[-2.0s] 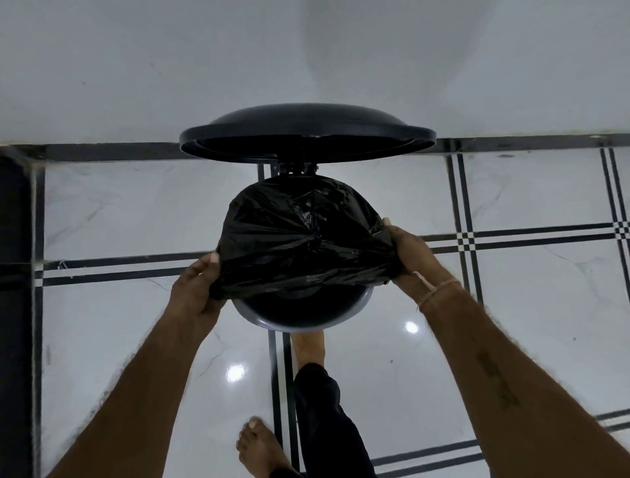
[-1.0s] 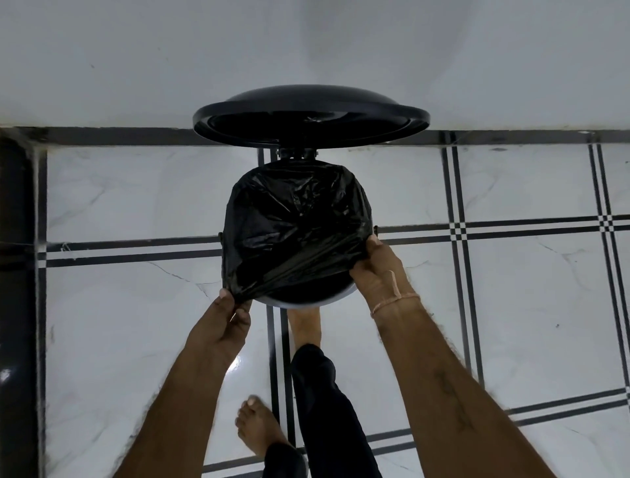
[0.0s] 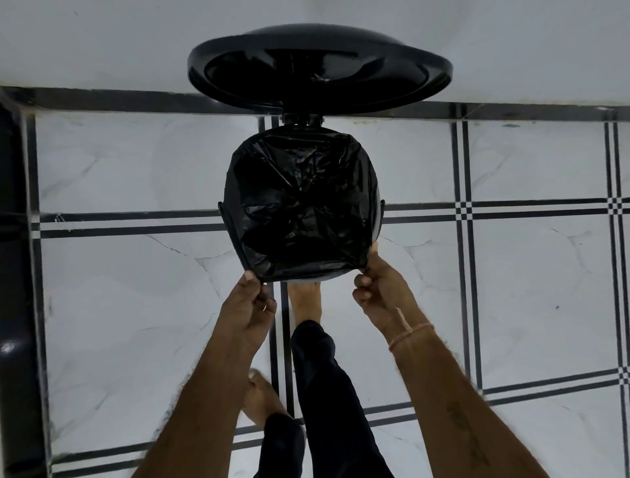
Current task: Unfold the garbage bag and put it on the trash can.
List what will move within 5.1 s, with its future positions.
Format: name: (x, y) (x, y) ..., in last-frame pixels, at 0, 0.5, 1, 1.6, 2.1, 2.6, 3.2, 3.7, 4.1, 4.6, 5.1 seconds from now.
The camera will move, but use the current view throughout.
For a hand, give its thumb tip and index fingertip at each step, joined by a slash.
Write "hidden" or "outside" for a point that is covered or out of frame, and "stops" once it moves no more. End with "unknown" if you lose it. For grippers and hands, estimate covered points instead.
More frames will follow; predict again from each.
left hand: (256, 269)/(262, 270) (260, 270)/(263, 272) (263, 272)/(264, 274) (251, 259)/(262, 259) (237, 242)/(254, 245) (240, 244)/(248, 251) (236, 231)/(250, 234) (229, 209)/(242, 214) (221, 201)/(231, 210) (234, 154)/(242, 170) (250, 136)/(253, 156)
right hand: (367, 246)/(357, 252) (357, 264)/(337, 265) (369, 264)/(348, 269) (373, 258)/(354, 262) (382, 240)/(370, 248) (389, 229)/(371, 237) (383, 213)/(371, 223) (378, 185)/(372, 193) (382, 163)/(372, 179) (361, 134)/(356, 150) (342, 124)/(339, 141)

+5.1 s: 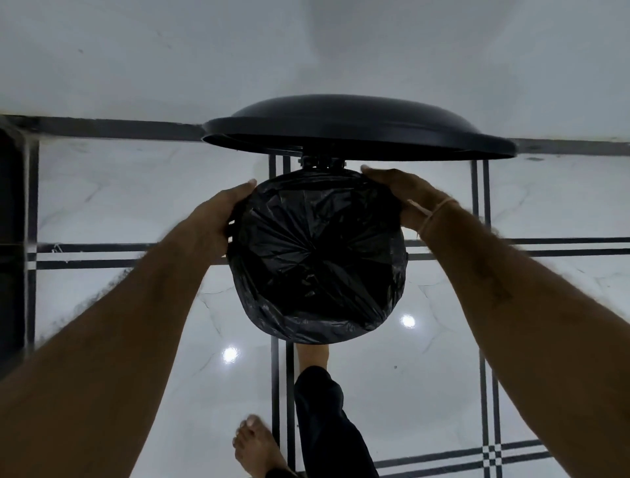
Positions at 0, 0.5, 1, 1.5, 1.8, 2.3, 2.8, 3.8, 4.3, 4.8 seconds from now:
left hand: (260, 182)/(263, 200) (260, 178)/(272, 196) (250, 187)/(263, 201) (241, 199)/(241, 231) (241, 198)/(245, 234) (242, 200)/(244, 233) (242, 199)/(243, 232) (237, 219)/(249, 230) (271, 174)/(268, 196) (258, 183)/(267, 193)
right hand: (361, 171)/(357, 186) (367, 169)/(365, 193) (375, 179)/(381, 186) (272, 203)/(285, 209) (271, 230)/(266, 226) (273, 247)/(270, 242) (291, 264)/(288, 282) (374, 226)/(391, 210) (350, 173)/(357, 178) (373, 181)/(368, 196)

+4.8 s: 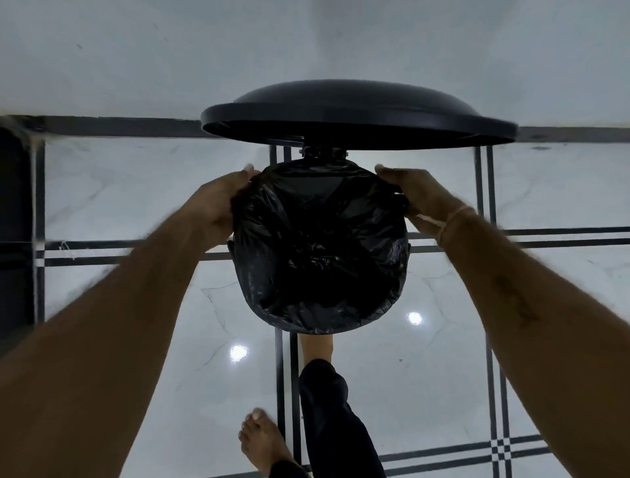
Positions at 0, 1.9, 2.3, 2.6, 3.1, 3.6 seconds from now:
left hand: (256, 173)/(266, 184) (286, 318)/(301, 315) unknown
right hand: (372, 169)/(368, 185) (374, 308)/(350, 310) unknown

